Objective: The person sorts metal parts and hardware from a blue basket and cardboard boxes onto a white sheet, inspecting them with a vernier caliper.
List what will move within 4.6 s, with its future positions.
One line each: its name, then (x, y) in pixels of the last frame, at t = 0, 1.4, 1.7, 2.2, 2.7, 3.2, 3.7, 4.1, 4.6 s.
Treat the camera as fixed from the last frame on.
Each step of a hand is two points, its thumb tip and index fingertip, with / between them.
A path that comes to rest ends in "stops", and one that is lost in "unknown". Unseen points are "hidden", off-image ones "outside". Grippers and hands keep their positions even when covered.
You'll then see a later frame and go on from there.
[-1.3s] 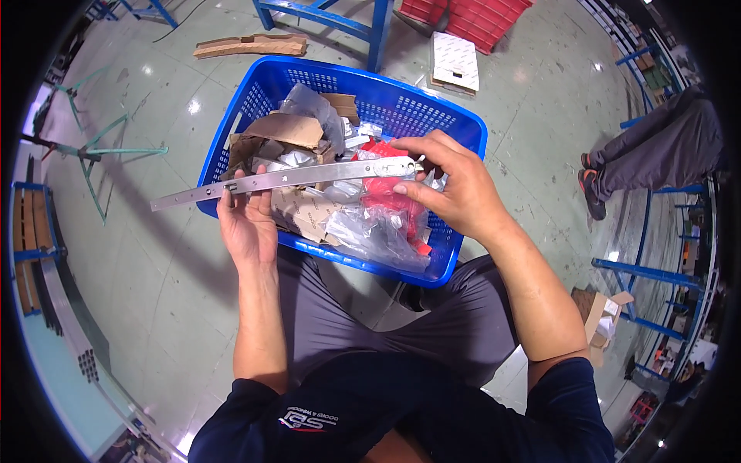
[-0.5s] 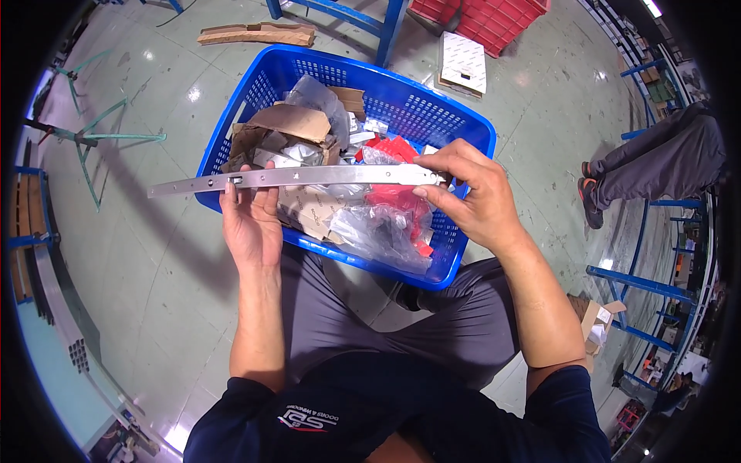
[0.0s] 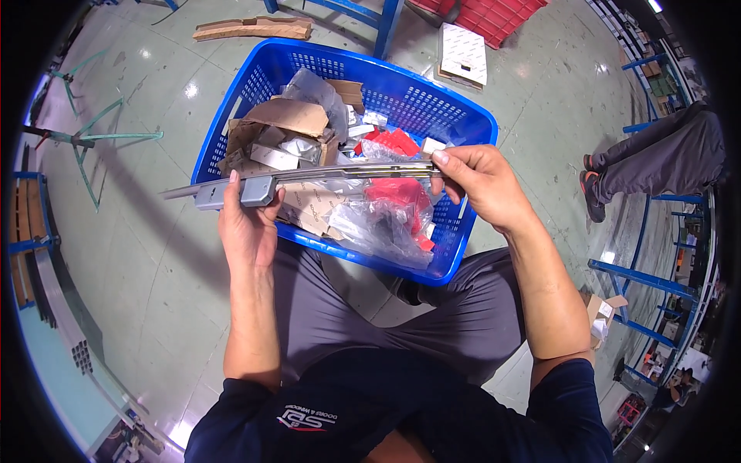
long metal lock bar with gray housing: (296, 177) (285, 182) (282, 199) (509, 110) (485, 202) (478, 202) (483, 183) (494, 109) (536, 155)
flat white printed box: (462, 54) (462, 54) (462, 54) (462, 54) (462, 54) (462, 54) (462, 54) (462, 54) (503, 102)
left hand: (228, 173)/(246, 172) (250, 173)/(266, 168) (247, 192)/(254, 173) (395, 130)/(390, 95) (252, 156)/(241, 129) (379, 179)/(379, 150) (384, 170)/(367, 148) (333, 236)/(318, 205) (329, 224)/(316, 200)
right hand: (434, 153)/(427, 179) (446, 159)/(436, 173) (427, 242)/(410, 212) (535, 181)/(535, 186) (482, 238)/(480, 244) (472, 236)/(475, 240) (478, 215)/(481, 218) (511, 132)/(515, 135) (556, 173)/(556, 176)

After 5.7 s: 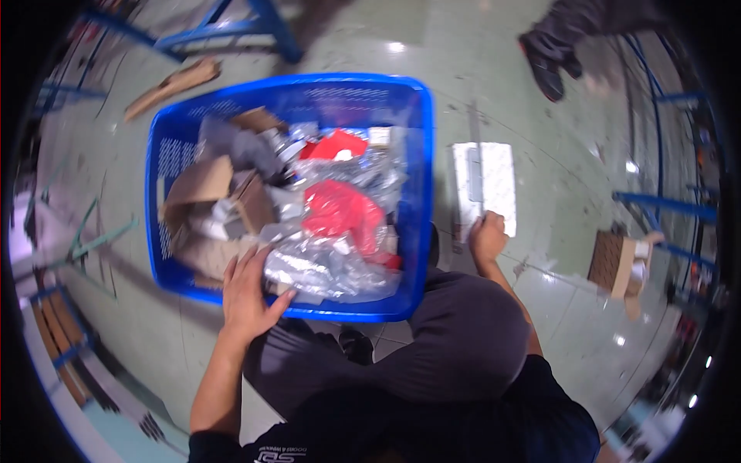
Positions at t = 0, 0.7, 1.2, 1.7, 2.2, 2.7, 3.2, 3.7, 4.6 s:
flat white printed box: (486, 190) (468, 194) (462, 182) (462, 182) (462, 182) (462, 182) (462, 182) hidden hidden
torn brown cardboard box of hardware: (214, 216) (214, 216) (214, 216) (218, 224) (238, 214) (256, 207) (262, 205) (347, 155) (380, 190)
clear plastic bag of metal parts: (330, 269) (335, 208) (342, 151) (313, 170) (313, 170) (313, 170) (313, 170) hidden hidden
small frosted plastic pouch: hidden (306, 285) (306, 285) (306, 285) (306, 285) (293, 266) (306, 264) (373, 275) (463, 236)
plastic bag of red pieces: (344, 213) (345, 183) (337, 144) (330, 133) (330, 133) (330, 133) (330, 133) hidden hidden
left hand: (291, 292)/(268, 248) (287, 208)/(290, 188) (314, 153)/(309, 132) (218, 259)/(204, 247) (198, 232)/(181, 237) (193, 236)/(175, 209) (206, 233)/(206, 235) (233, 200)/(247, 212) (280, 255)/(284, 248)
right hand: (481, 220)/(488, 216) (493, 150)/(498, 141) (490, 161)/(492, 154) (341, 206)/(356, 170) (260, 187)/(269, 160) (283, 166)/(286, 164) (294, 164)/(294, 168) (393, 75)/(384, 87) (380, 113)/(390, 106)

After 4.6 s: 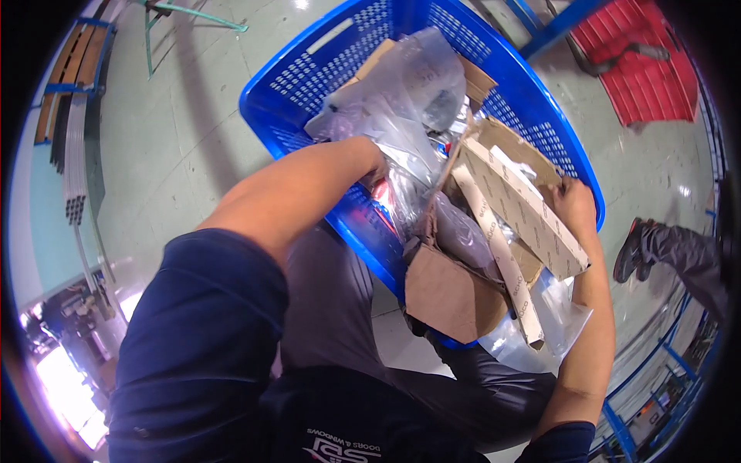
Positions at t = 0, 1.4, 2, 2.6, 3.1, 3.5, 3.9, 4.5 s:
torn brown cardboard box of hardware: (486, 226) (488, 226) (502, 228) (506, 228) (498, 228) (485, 225) (490, 224) (278, 205)
frosted plastic bag with handwritten numbers: (419, 79) (419, 79) (424, 85) (413, 95) stops
long clear plastic bag of metal strips: (382, 145) (385, 138) (424, 174) stops
small frosted plastic pouch: (538, 330) (540, 327) (549, 334) (550, 338) (546, 335) (523, 345) (521, 342) (414, 230)
left hand: (360, 187)/(366, 183) (352, 181)/(357, 177) (412, 144)/(426, 141) (380, 166)/(383, 165) (426, 156)/(423, 157) (434, 133)/(431, 139) (451, 157)/(462, 195) (179, 209)/(208, 201)
right hand: (554, 188)/(561, 190) (548, 187)/(558, 189) (551, 185)/(559, 183) (550, 188)/(552, 179) (548, 198)/(545, 183) (533, 192)/(522, 199) (538, 195)/(515, 203) (324, 127)/(353, 133)

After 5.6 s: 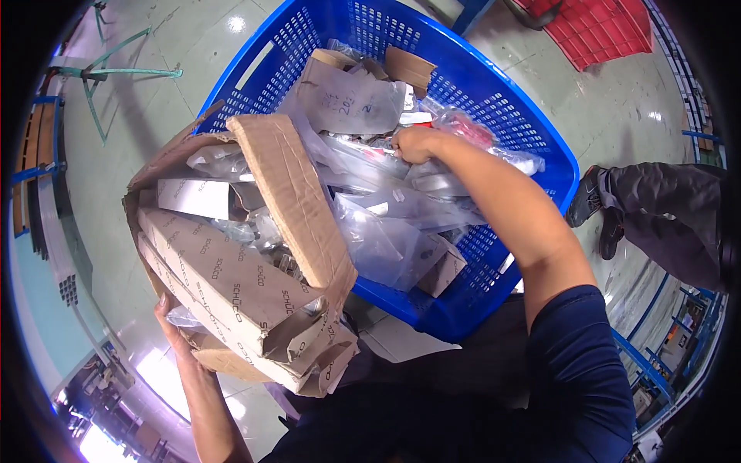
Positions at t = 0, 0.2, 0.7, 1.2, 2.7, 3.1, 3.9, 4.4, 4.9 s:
torn brown cardboard box of hardware: (241, 249) (241, 243) (231, 232) (197, 215) (199, 209) (196, 200) (210, 238) (223, 252) (239, 235)
thin metal rod: hidden hidden (562, 123) (537, 261) (558, 293) stops
small frosted plastic pouch: (380, 245) (380, 245) (380, 245) (380, 245) (337, 197) (347, 198) (367, 216) stops
left hand: (157, 295)/(172, 277) (159, 292)/(174, 272) (159, 279)/(181, 258) (148, 262)/(161, 247) (147, 243)/(163, 225) (143, 237)/(164, 224) (153, 268)/(172, 251) (192, 283)/(208, 270) (211, 249)/(224, 249)
right hand: (396, 157)/(399, 152) (422, 147)/(430, 146) (621, 202)/(612, 209) (528, 277)/(531, 276) (377, 243)/(387, 228) (387, 241)/(391, 218) (250, 240)/(265, 179) (245, 232)/(247, 221) (233, 251)/(236, 242)

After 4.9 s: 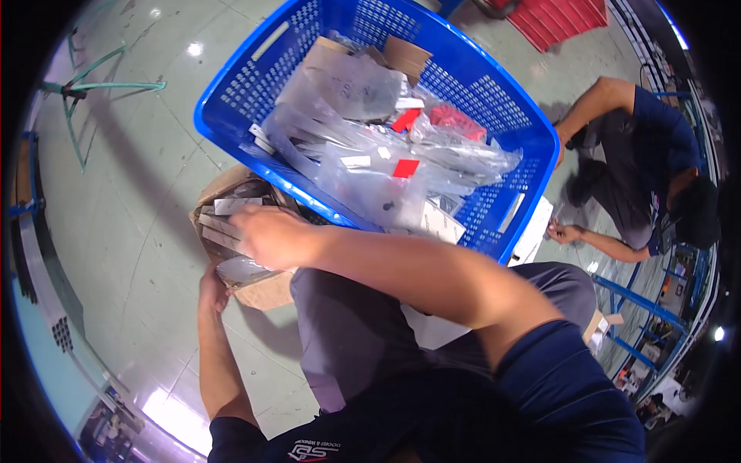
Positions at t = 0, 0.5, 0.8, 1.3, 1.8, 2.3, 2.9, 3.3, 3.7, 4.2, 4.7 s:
torn brown cardboard box of hardware: (245, 237) (343, 223) stops
clear plastic bag of metal parts: (465, 148) (465, 148) (465, 148) (465, 148) (455, 145) (453, 112) (500, 98) (515, 128) (508, 126) stops
long narrow white carton: hidden hidden hidden hidden hidden hidden (342, 84) (342, 84) (342, 84) (349, 76) (363, 38)
small square printed carton: (440, 225) (423, 219) (420, 221) (439, 224) stops
frosted plastic bag with handwritten numbers: (351, 87) (351, 87) (351, 87) (351, 87) (351, 87) (351, 87) (382, 112) (397, 103) (380, 116) (400, 100) (400, 100)
long clear plastic bag of metal strips: (365, 145) (365, 145) (394, 149) (368, 146) (373, 164) (383, 161) (384, 172) (388, 166) (384, 156) stops
small frosted plastic pouch: (376, 194) (376, 194) (350, 169) hidden hidden hidden hidden hidden hidden hidden hidden
left hand: (217, 254)/(231, 254) (383, 181)/(406, 126) (363, 157)/(375, 137) (299, 98)/(300, 98) (382, 162)/(398, 121) (361, 169)/(382, 133) (363, 177)/(381, 173) (395, 159)/(408, 140) (386, 154)/(388, 147) (337, 107)/(321, 80) (359, 67)/(346, 27)
right hand: (260, 239)/(260, 231) (423, 242)/(439, 202) (418, 243)/(429, 202) (445, 199)/(452, 187) (447, 151)/(447, 120) (482, 102)/(483, 91) (531, 103)/(537, 98) (547, 151)/(551, 146) (546, 151)/(548, 145) (545, 148)/(547, 143) (537, 153)/(539, 144)

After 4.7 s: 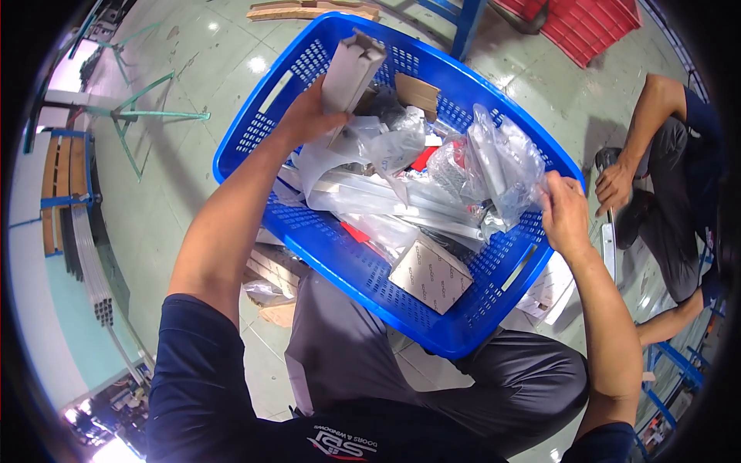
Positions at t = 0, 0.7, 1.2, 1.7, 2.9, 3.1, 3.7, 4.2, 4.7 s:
clear plastic bag of metal parts: (507, 164) (484, 185) (468, 199) stops
long narrow white carton: (345, 87) (334, 244) (294, 320) (307, 319) (316, 307) (296, 294) (300, 251) (281, 306) (299, 332)
left hand: (344, 119)/(329, 77) (349, 275)/(361, 199) (294, 358)/(289, 306) (324, 342)/(316, 286) (312, 351)/(296, 303) (278, 339)/(266, 275) (277, 333)/(250, 243) (265, 355)/(264, 295) (289, 368)/(290, 316)
right hand: (539, 193)/(541, 183) (472, 221)/(483, 186) (340, 277)/(360, 262) (351, 277)/(376, 263) (340, 240)/(351, 239) (333, 231)/(323, 248) (360, 183)/(344, 197) (361, 245)/(343, 245) (376, 280)/(365, 276)

